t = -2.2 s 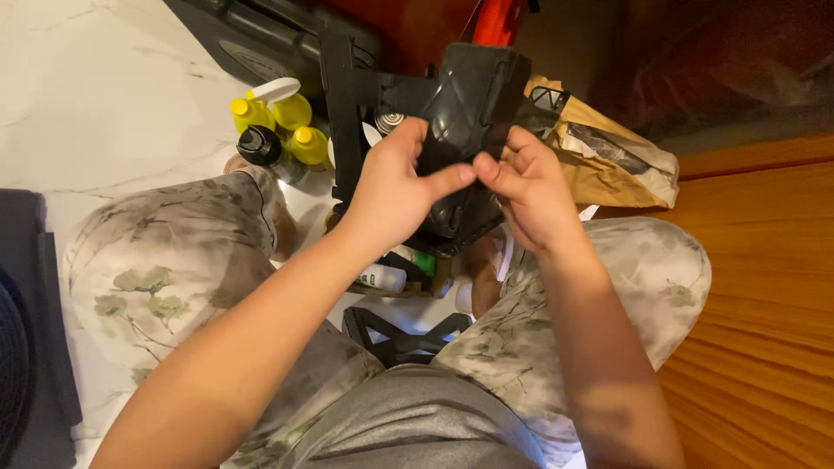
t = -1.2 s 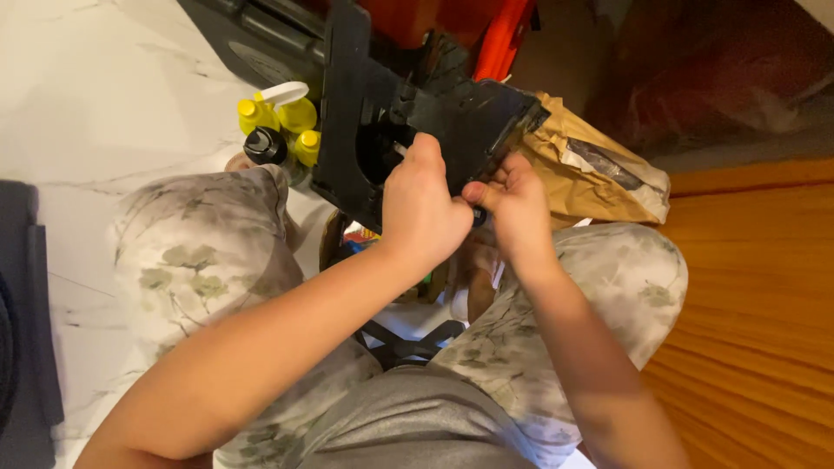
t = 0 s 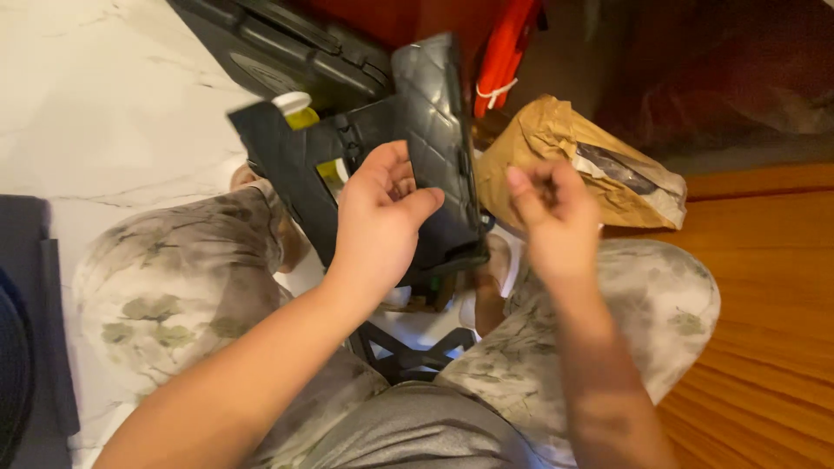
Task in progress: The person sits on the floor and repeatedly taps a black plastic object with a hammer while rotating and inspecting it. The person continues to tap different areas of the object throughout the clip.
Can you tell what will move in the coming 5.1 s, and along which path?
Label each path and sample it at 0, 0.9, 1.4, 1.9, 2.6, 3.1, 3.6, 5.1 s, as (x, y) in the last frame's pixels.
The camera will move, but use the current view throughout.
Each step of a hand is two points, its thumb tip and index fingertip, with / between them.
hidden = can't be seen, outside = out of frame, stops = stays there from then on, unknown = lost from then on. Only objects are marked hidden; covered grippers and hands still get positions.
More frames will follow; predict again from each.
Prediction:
black plastic folding step stool: (378, 163) (429, 239) (455, 202) (447, 194) (485, 165) (421, 192) (432, 189) (383, 209)
claw hammer with wooden handle: hidden (224, 344) (224, 344) (224, 344) (224, 344) (238, 310) (204, 302) (280, 307)
left hand: (438, 194)/(439, 150) (404, 282)/(412, 224) (422, 455)/(427, 426) (457, 256)/(460, 215) (257, 206)/(264, 202) (275, 319)/(260, 335) (219, 318)/(232, 317) (266, 367)/(267, 363)
right hand: (510, 179)/(513, 188) (511, 313)/(566, 325) (452, 327)/(574, 286) (522, 324)/(536, 286) (501, 228)/(521, 222) (476, 258)/(460, 226) (479, 233)/(471, 254) (398, 219)/(405, 263)

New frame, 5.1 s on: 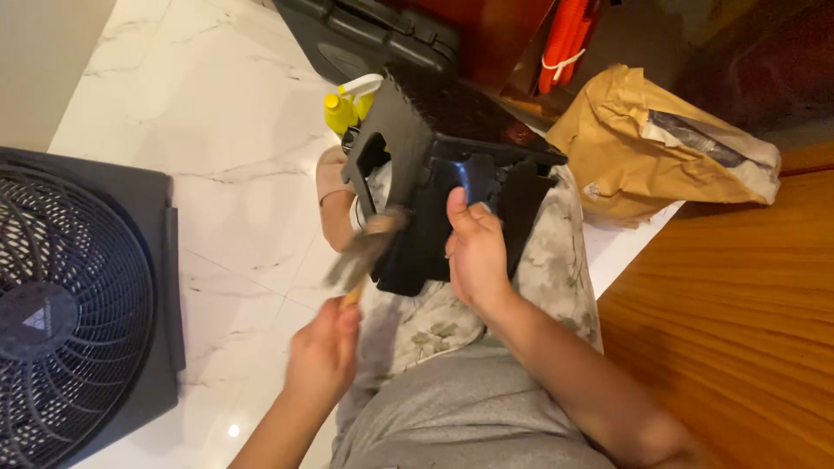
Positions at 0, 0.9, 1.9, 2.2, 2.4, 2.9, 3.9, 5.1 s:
claw hammer with wooden handle: (360, 268) (274, 338) (314, 286) (352, 274) (283, 232) (357, 177) (300, 243) (388, 269)
left hand: (348, 318)/(347, 318) (330, 324)/(335, 321) (319, 322)/(322, 309) (341, 300)/(336, 300) (300, 277)/(316, 299) (414, 251)/(383, 232) (320, 291)/(334, 300) (366, 308)/(352, 302)
right hand: (464, 191)/(469, 233) (471, 192)/(470, 233) (476, 190)/(471, 226) (467, 194)/(469, 223) (421, 233)/(434, 217) (423, 245)/(432, 217) (463, 240)/(469, 238) (455, 238)/(467, 246)

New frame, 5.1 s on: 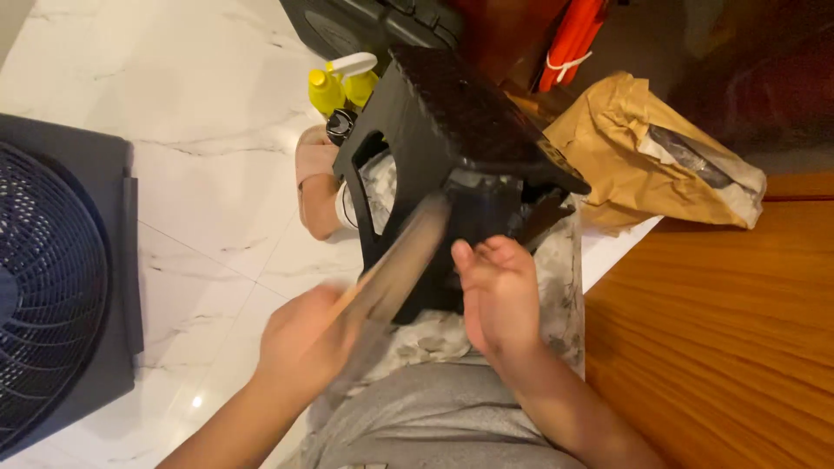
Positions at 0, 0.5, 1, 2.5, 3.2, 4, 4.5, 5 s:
black plastic folding step stool: (456, 176) (450, 170) (461, 170) (437, 155) (436, 158) (562, 166) (491, 169) (468, 179)
claw hammer with wooden handle: (384, 274) (374, 292) (248, 393) (341, 304) (226, 261) (293, 309) stops
left hand: (356, 310)/(340, 303) (354, 323)/(340, 313) (314, 369)/(308, 359) (328, 343)/(324, 340) (250, 274)/(254, 287) (280, 222)/(281, 207) (462, 212)/(402, 150) (443, 215)/(380, 163)
right hand: (458, 245)/(471, 255) (464, 253)/(476, 253) (459, 225)/(459, 249) (422, 221)/(446, 234) (451, 180)/(462, 204) (575, 245)/(588, 289) (528, 245)/(560, 229) (488, 187)/(544, 128)

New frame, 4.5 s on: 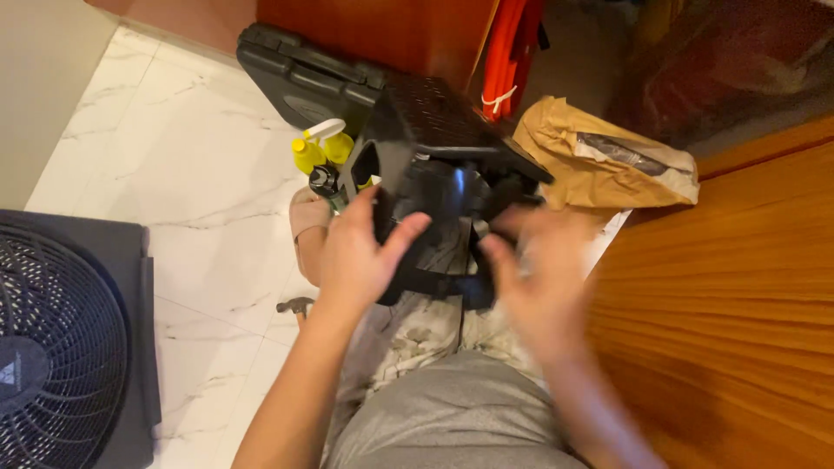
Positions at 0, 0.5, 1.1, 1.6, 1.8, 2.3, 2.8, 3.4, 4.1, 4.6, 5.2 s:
black plastic folding step stool: (443, 185) (430, 200) (419, 213) (408, 220) (408, 215) (414, 206) (420, 177) (434, 178) (442, 183) (437, 181) (482, 181)
left hand: (428, 226)/(372, 186) (416, 234)/(357, 201) (429, 253)/(371, 211) (427, 254)/(370, 219) (411, 263)/(369, 224) (395, 255)/(366, 231) (446, 256)/(395, 209) (430, 256)/(399, 216) (425, 259)/(393, 208) (416, 265)/(386, 216) (420, 266)/(356, 210)
right hand: (486, 241)/(505, 221) (448, 203)/(480, 147) (432, 238)/(375, 192) (431, 245)/(385, 205) (428, 240)/(394, 198) (390, 276)/(401, 228) (452, 256)/(446, 229) (425, 242)/(424, 211) (428, 244)/(435, 223) (420, 245)/(415, 213) (457, 195)/(462, 194)

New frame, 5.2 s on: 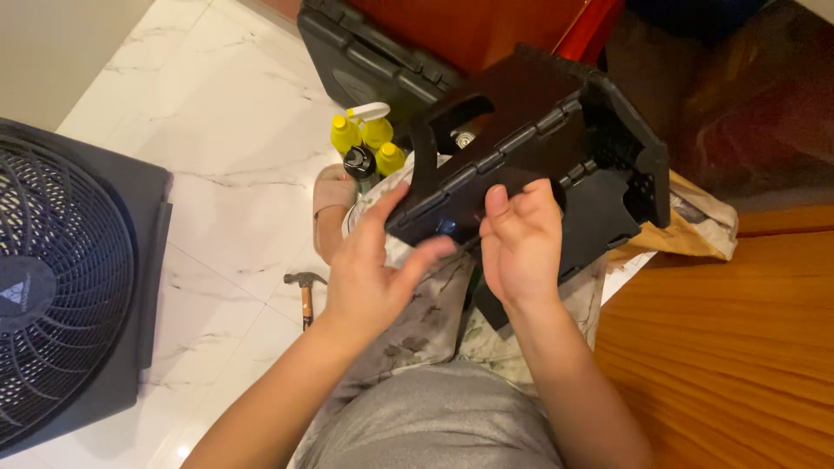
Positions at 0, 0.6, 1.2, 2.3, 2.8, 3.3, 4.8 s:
black plastic folding step stool: (532, 176) (549, 170) (534, 137) (505, 116) (494, 157) (488, 195) (453, 201)
left hand: (452, 249)/(400, 180) (451, 214)/(422, 194) (498, 168)/(444, 101) (482, 125)/(432, 68) (524, 154)/(514, 135) (537, 200)/(535, 183) (529, 265)/(513, 238)
right hand: (501, 186)/(505, 186) (482, 181)/(492, 168) (437, 215)/(449, 190) (520, 169)/(601, 103) (505, 195)/(556, 145) (572, 200)/(527, 192) (529, 269)/(515, 239)

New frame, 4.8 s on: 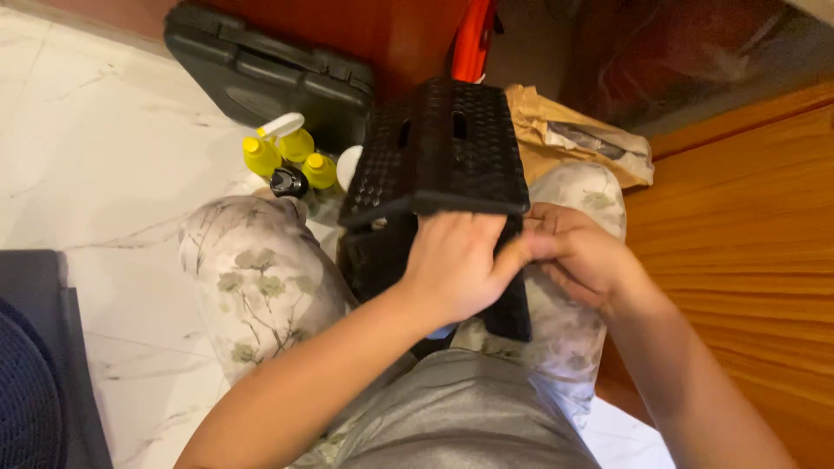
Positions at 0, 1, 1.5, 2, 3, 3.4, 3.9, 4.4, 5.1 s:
black plastic folding step stool: (437, 195) (469, 194) (449, 199) (450, 188) (508, 162) (477, 138) (455, 158) (448, 166) (478, 170)
left hand: (533, 236)/(509, 215) (485, 265)/(496, 257) (491, 272)/(510, 259) (498, 262)/(511, 251) (473, 234)/(441, 221) (460, 223)/(435, 220) (458, 264)/(426, 235) (464, 286)/(452, 252) (298, 345)/(291, 353)
right hand: (524, 240)/(498, 215) (520, 270)/(510, 219) (524, 271)/(520, 232) (527, 261)/(524, 219) (591, 103)/(566, 108) (510, 191)/(565, 75) (487, 170)/(567, 77) (471, 218)/(475, 224) (519, 117)/(546, 157)

